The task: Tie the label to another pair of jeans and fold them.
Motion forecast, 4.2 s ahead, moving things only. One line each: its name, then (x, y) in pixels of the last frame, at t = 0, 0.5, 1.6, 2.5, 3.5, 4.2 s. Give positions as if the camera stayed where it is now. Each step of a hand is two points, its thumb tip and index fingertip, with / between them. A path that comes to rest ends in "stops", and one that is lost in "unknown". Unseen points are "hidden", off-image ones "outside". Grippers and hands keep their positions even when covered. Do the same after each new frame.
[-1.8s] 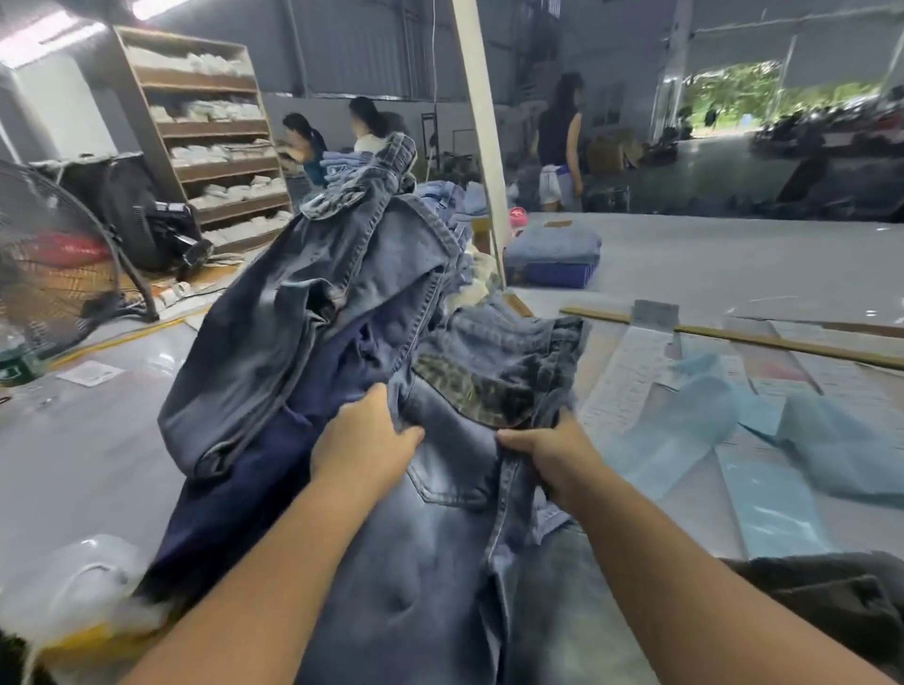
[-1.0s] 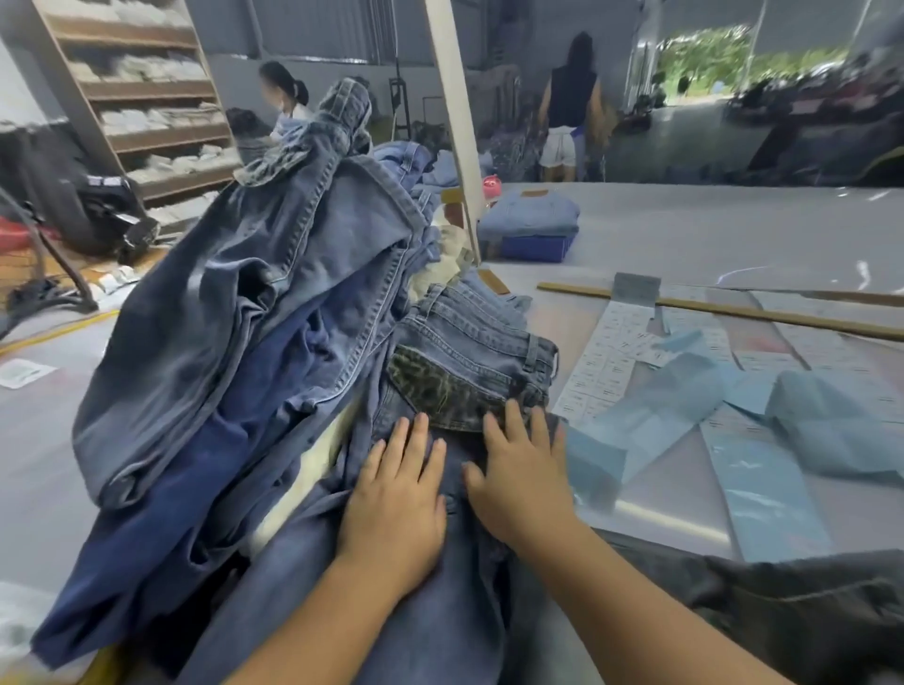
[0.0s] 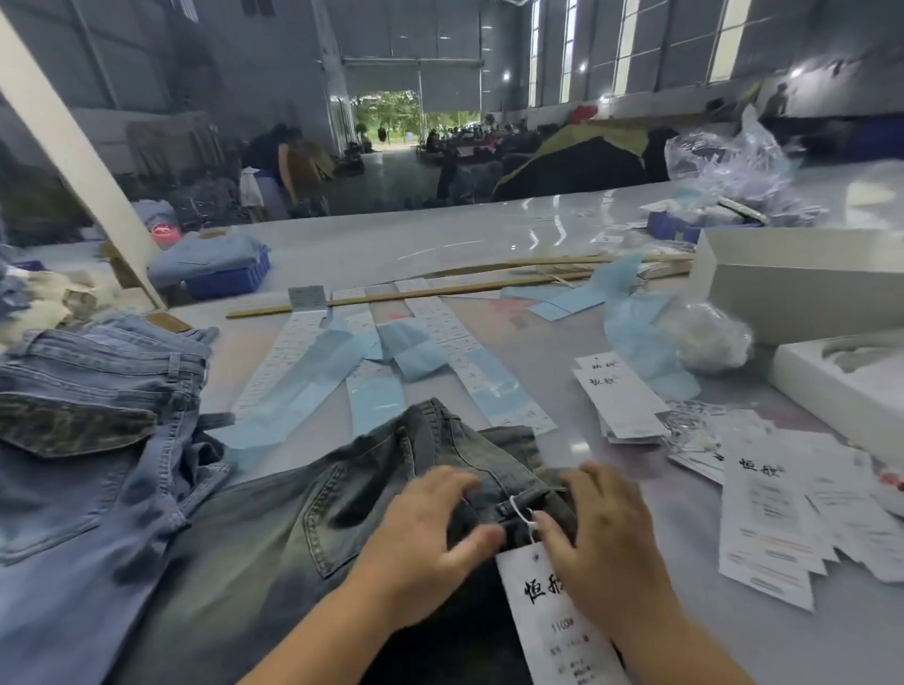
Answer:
white hang tag: (555, 621) (495, 614) (579, 531) hidden (619, 644) (749, 644)
white tag string: (523, 516) (521, 504) (459, 477) (468, 487) (515, 512) (637, 505)
left hand: (496, 526)/(481, 476) (502, 507)/(507, 483) (462, 477)/(474, 481) (481, 497)/(490, 499) (490, 499)/(490, 516) (655, 522)/(653, 484)
right hand: (536, 524)/(556, 497) (553, 537)/(573, 526) (482, 485)/(464, 486) (482, 486)/(482, 496) (535, 466)/(538, 485) (644, 448)/(644, 460)

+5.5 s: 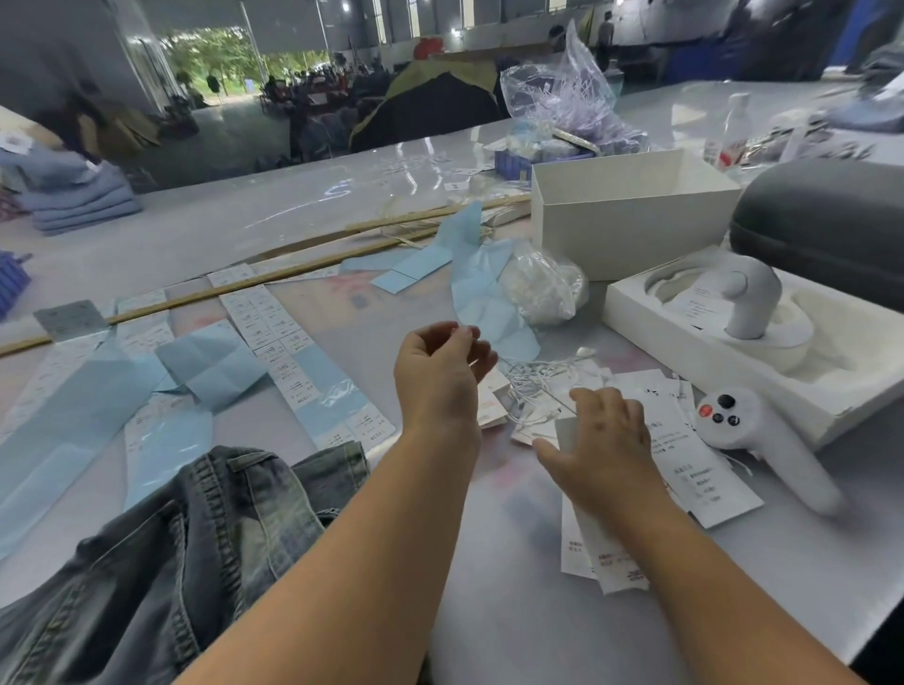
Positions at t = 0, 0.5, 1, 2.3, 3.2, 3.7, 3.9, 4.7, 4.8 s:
dark faded jeans: (177, 565) (177, 565) (177, 565) (171, 662) outside outside outside outside outside
white hang tag: (606, 537) (622, 545) (610, 490) stops
left hand: (468, 335)/(462, 327) (477, 342)/(468, 335) (535, 343)/(523, 328) (199, 519)/(196, 506) (180, 526)/(169, 545) (225, 546)/(256, 558) (220, 592)/(219, 604) outside outside/(252, 681)
right hand: (538, 433)/(572, 388) (548, 452)/(572, 397) (574, 416)/(593, 368) (267, 466)/(277, 491) (270, 553)/(284, 500) (199, 589)/(134, 522) (259, 571)/(201, 536) (288, 639)/(313, 566) (289, 641)/(312, 555)

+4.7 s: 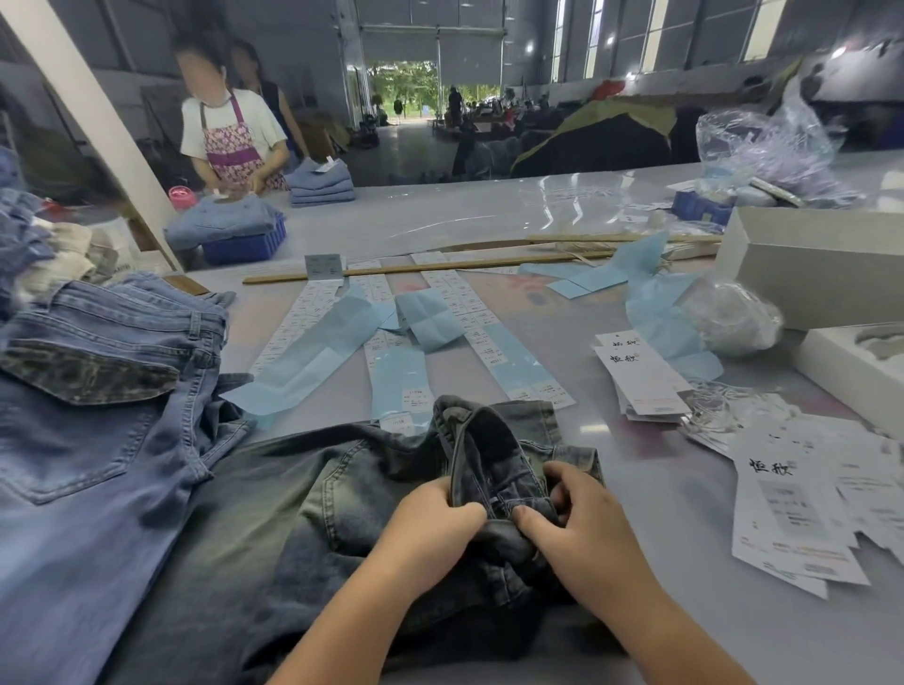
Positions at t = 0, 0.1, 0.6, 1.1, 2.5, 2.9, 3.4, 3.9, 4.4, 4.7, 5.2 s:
dark faded jeans: (367, 551) (370, 548) (361, 555) (369, 540) (379, 542) (381, 554) (387, 546) (359, 530) (359, 531) (363, 533) (364, 539)
left hand: (479, 513)/(487, 522) (476, 520)/(489, 520) (465, 508)/(442, 434) (471, 487)/(476, 476) (451, 461)/(458, 467) (431, 459)/(440, 457) (488, 436)/(497, 472) (465, 472)/(495, 460) (480, 442)/(461, 451) (474, 443)/(485, 427) (465, 462)/(478, 448)
right hand: (513, 505)/(531, 465) (513, 507)/(530, 458) (498, 501)/(496, 450) (551, 497)/(528, 467) (559, 496)/(575, 465) (517, 486)/(512, 460) (503, 466)/(499, 432) (460, 466)/(463, 464) (491, 464)/(481, 472) (507, 477)/(501, 490) (513, 482)/(509, 478)

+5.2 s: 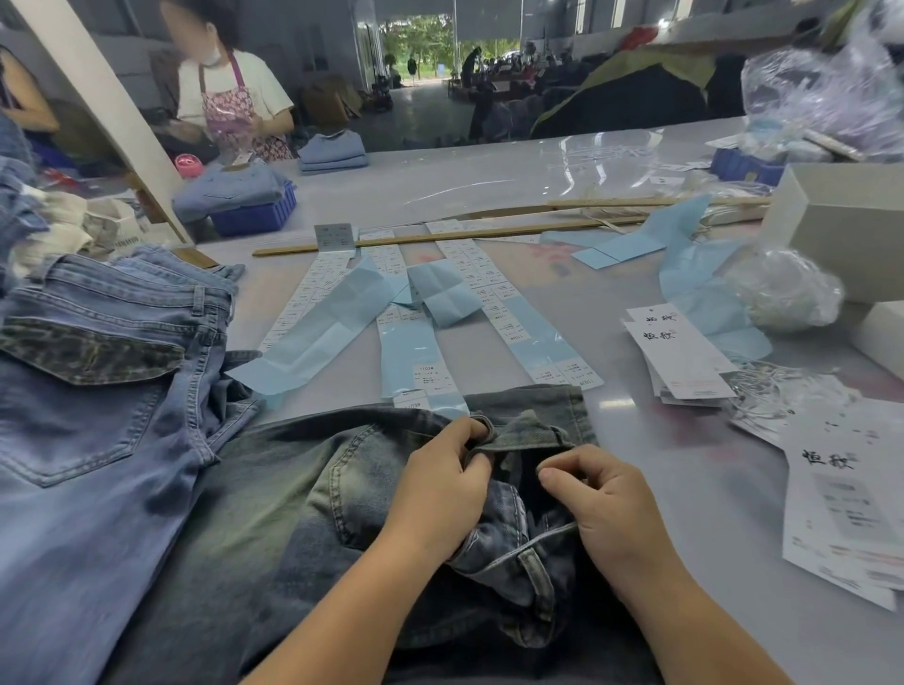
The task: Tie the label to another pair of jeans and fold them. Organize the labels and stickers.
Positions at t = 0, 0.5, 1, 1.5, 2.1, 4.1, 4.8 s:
dark faded jeans: (374, 537) (370, 540) (368, 539) (371, 542) (382, 538) (483, 324) (458, 302)
left hand: (484, 451)/(499, 436) (499, 462)/(517, 461) (494, 457)/(515, 456) (497, 459)/(515, 455) (509, 452)/(519, 449) (607, 409)/(597, 424) (712, 333)/(715, 340)
right hand: (538, 473)/(534, 471) (516, 466)/(510, 460) (529, 475)/(534, 487) (534, 489)/(547, 489) (548, 480)/(554, 456) (610, 425)/(608, 402) (735, 330)/(761, 321)

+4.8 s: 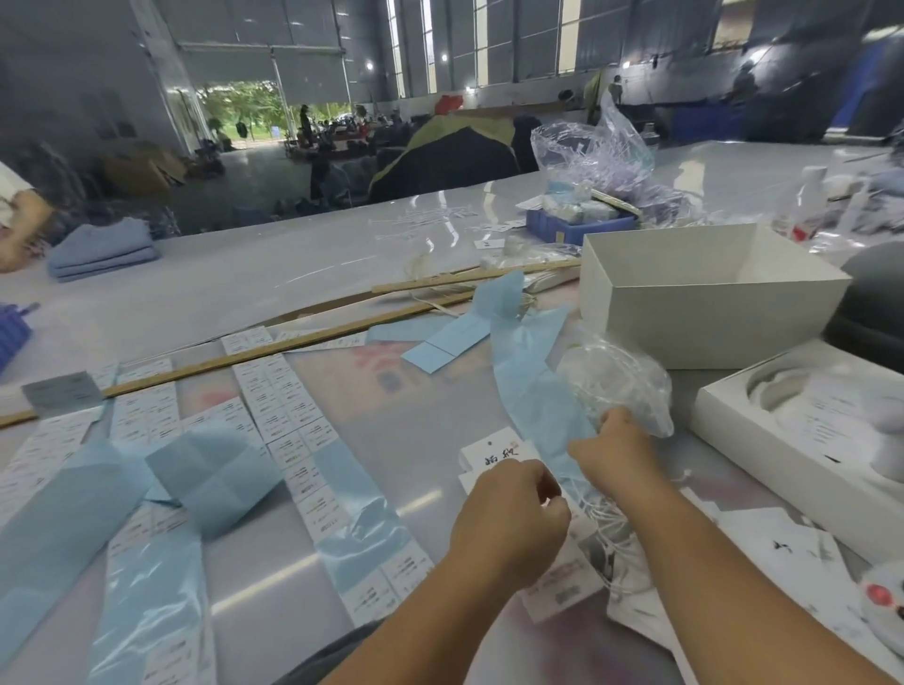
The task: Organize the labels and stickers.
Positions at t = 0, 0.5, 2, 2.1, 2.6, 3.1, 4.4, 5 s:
blue-backed sticker strip: (541, 388) (399, 359) (256, 530) (238, 553) (273, 571) (261, 578) (256, 551) (213, 636)
left hand: (555, 489)/(561, 496) (423, 399)/(428, 421) (195, 668)/(206, 605) (167, 609)/(126, 577) (161, 625)/(181, 633) (114, 656)/(132, 653) outside/(30, 605) (116, 634)/(169, 612)
right hand: (580, 447)/(602, 425) (443, 433)/(421, 428) (231, 652)/(233, 666) (216, 649)/(228, 668) outside (234, 622)/(226, 551) (239, 639)/(244, 659) outside/(130, 679)

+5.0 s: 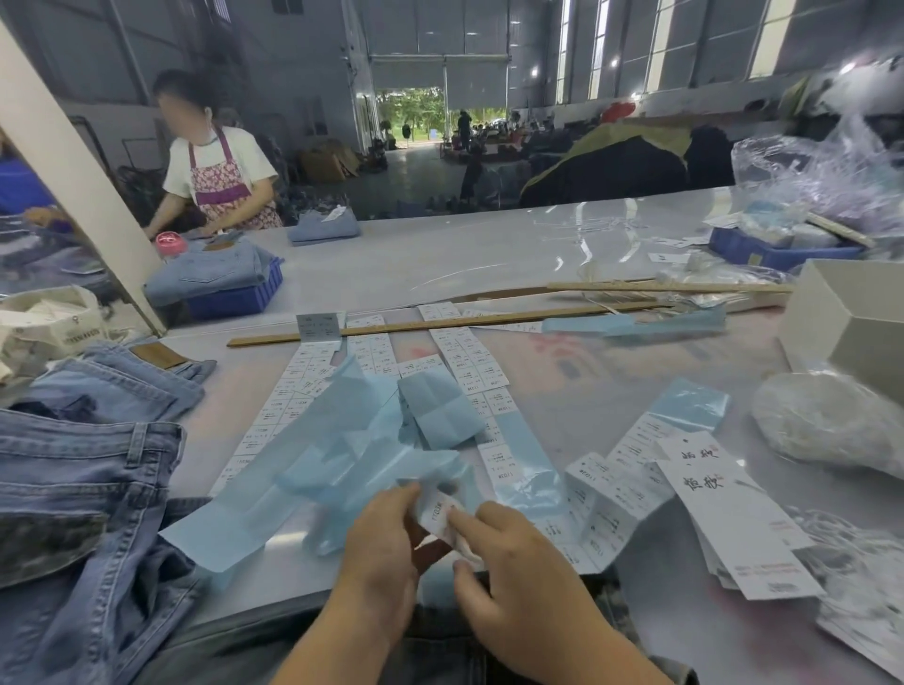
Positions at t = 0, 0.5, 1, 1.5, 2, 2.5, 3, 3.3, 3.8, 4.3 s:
blue-backed sticker strip: (473, 516) (468, 528) (437, 506) (428, 509) (475, 507) (461, 496) (469, 495) (475, 499) stops
left hand: (421, 489)/(453, 487) (389, 471)/(403, 475) (373, 454)/(378, 463) (350, 482)/(337, 492) (362, 493)/(371, 486) (404, 539)/(397, 548) (328, 501)/(242, 534) (474, 528)/(467, 515) (479, 529)/(483, 542) (433, 531)/(442, 556)
right hand: (453, 555)/(437, 519) (455, 519)/(480, 539) (451, 488)/(456, 496) (460, 523)/(460, 473) (437, 591)/(434, 590) (472, 520)/(459, 544) (487, 522)/(490, 527) (482, 518)/(480, 529) (482, 524)/(466, 542) (476, 523)/(472, 543)

